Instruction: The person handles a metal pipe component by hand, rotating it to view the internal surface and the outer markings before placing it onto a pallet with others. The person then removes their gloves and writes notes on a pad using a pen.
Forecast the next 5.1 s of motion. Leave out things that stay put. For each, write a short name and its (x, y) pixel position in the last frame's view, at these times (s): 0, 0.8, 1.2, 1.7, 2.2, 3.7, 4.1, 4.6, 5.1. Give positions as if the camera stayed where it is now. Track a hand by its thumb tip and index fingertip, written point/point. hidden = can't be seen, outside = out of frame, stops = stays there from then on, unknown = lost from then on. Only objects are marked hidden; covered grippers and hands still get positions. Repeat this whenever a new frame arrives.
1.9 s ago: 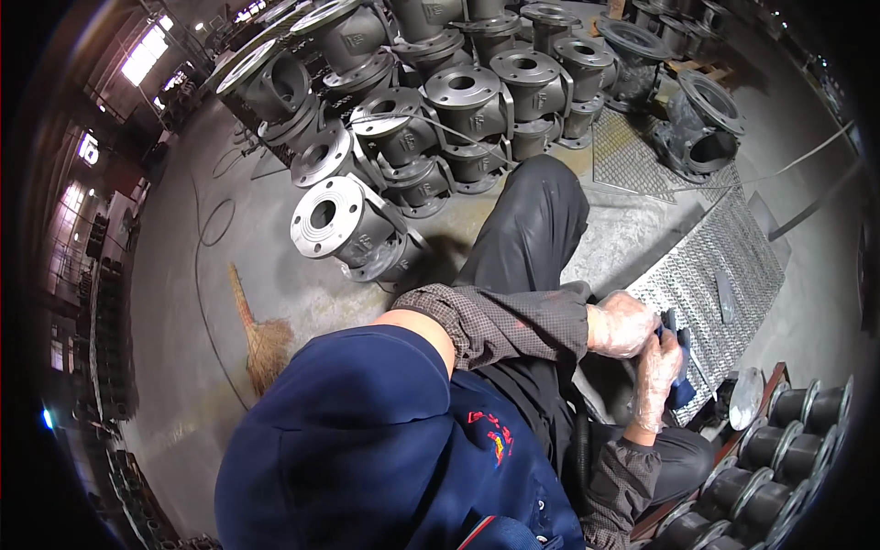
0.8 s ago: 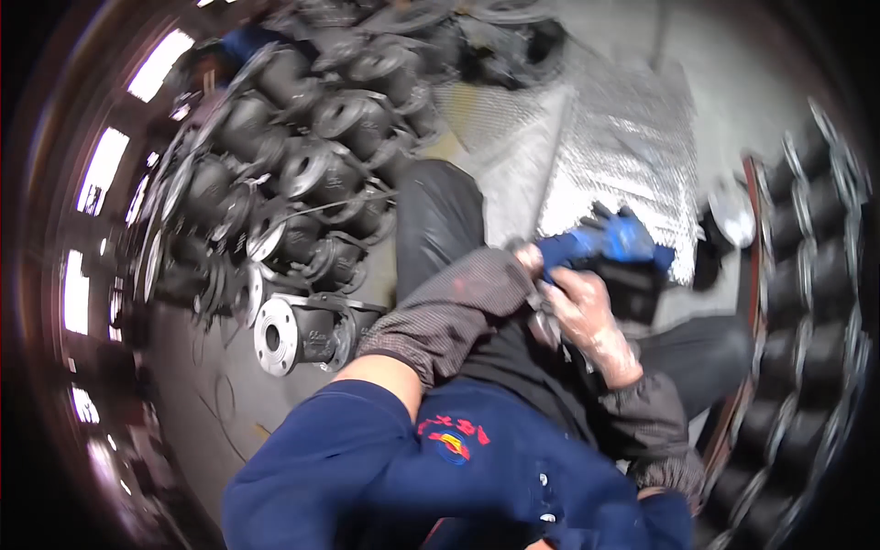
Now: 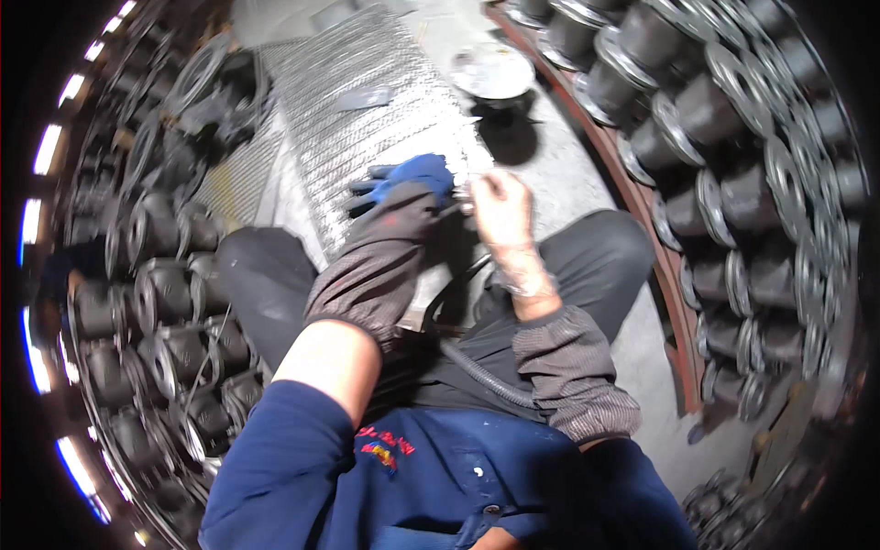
left hand: (444, 180)/(431, 175) (377, 232)/(384, 226) (375, 251)/(377, 250) (366, 248)/(357, 256) (406, 258)/(397, 267) (417, 191)/(384, 166) (423, 221)/(416, 197) (414, 188)/(413, 172) (253, 192)/(249, 194)
right hand: (473, 178)/(469, 187) (378, 204)/(375, 218) (360, 240)/(373, 250) (400, 198)/(396, 218) (389, 208)/(370, 187) (471, 150)/(455, 145) (461, 154)/(450, 144) (456, 146)/(453, 151) (405, 154)/(396, 148)

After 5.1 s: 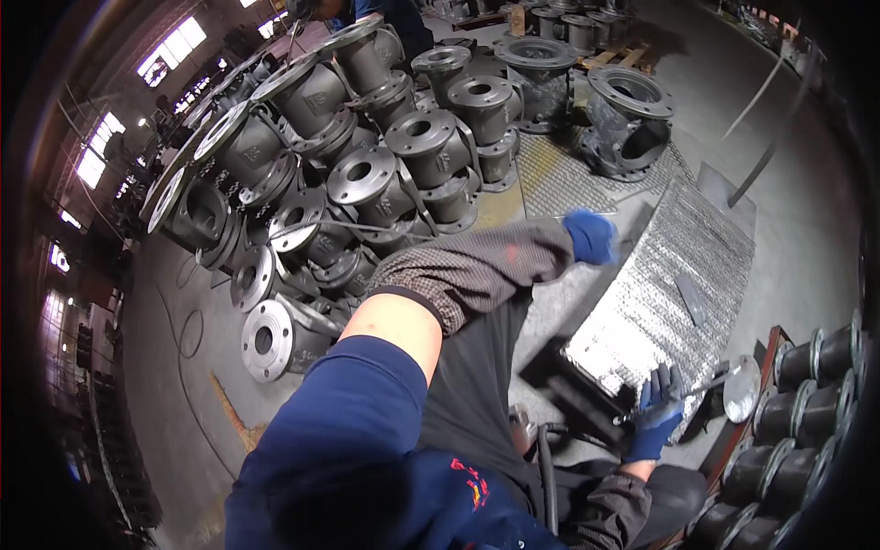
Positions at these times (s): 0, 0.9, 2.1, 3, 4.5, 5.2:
flanged metal valve body: (484, 107) (488, 114) (666, 324) (642, 347) (660, 359) (640, 355)
long thin metal file: (681, 396) (577, 192) (709, 397) (718, 424) (722, 393) (691, 415)
left hand: (614, 253)/(605, 243) (489, 112)/(486, 89) (677, 370)/(683, 352) (640, 288)/(621, 293) (661, 373)/(680, 329) (617, 339)/(639, 300)
right hand: (679, 383)/(674, 365) (570, 181)/(557, 180) (694, 381)/(705, 366) (730, 397)/(708, 388) (711, 375)/(694, 375) (691, 397)/(672, 394)

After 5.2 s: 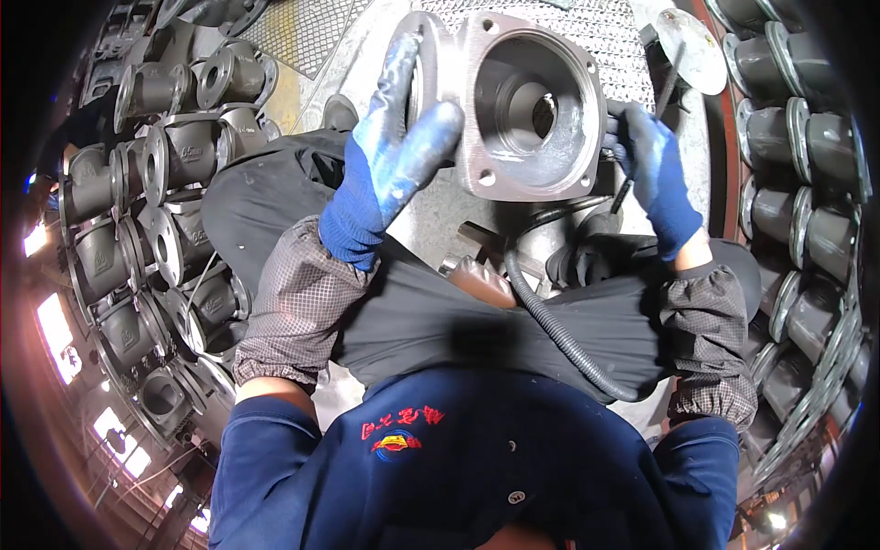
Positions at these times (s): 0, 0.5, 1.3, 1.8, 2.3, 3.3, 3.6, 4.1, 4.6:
flanged metal valve body: (509, 107) (425, 109) (474, 99) (468, 87) (497, 117) (511, 83) stops
long thin metal file: (653, 124) (564, 94) (592, 81) (596, 82) (621, 108) (684, 117) (741, 140) (591, 181) (580, 213)
pencil grinder with corrugated hose: (553, 330) (553, 330) (553, 330) (553, 330) (553, 330) (553, 330) (553, 330) (577, 328) (567, 287)
left hand: (446, 126)/(427, 58) (323, 103)/(348, 83) (376, 83)/(392, 55) (395, 69)/(395, 49) (435, 75)/(451, 46) (431, 64)/(429, 53) (503, 202)/(487, 214) (607, 263)/(605, 264) (415, 172)/(478, 183)
right hand: (635, 102)/(608, 110) (536, 86)/(526, 76) (568, 67)/(545, 69) (575, 63)/(547, 64) (586, 135)/(591, 92) (663, 109)/(630, 87) (728, 115)/(687, 86) (583, 198)/(595, 211) (541, 277)/(513, 241)

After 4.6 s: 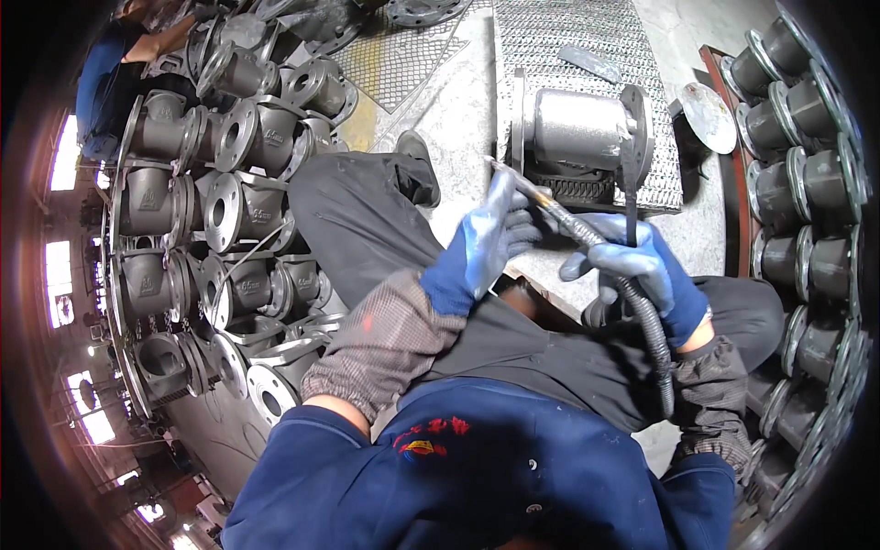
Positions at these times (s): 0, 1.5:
long thin metal file: (631, 206) (546, 169)
pencil grinder with corrugated hose: (619, 275) (520, 211)
left hand: (504, 178)/(545, 203) (529, 128)/(526, 157)
right hand: (605, 250)/(579, 235) (547, 131)/(518, 144)

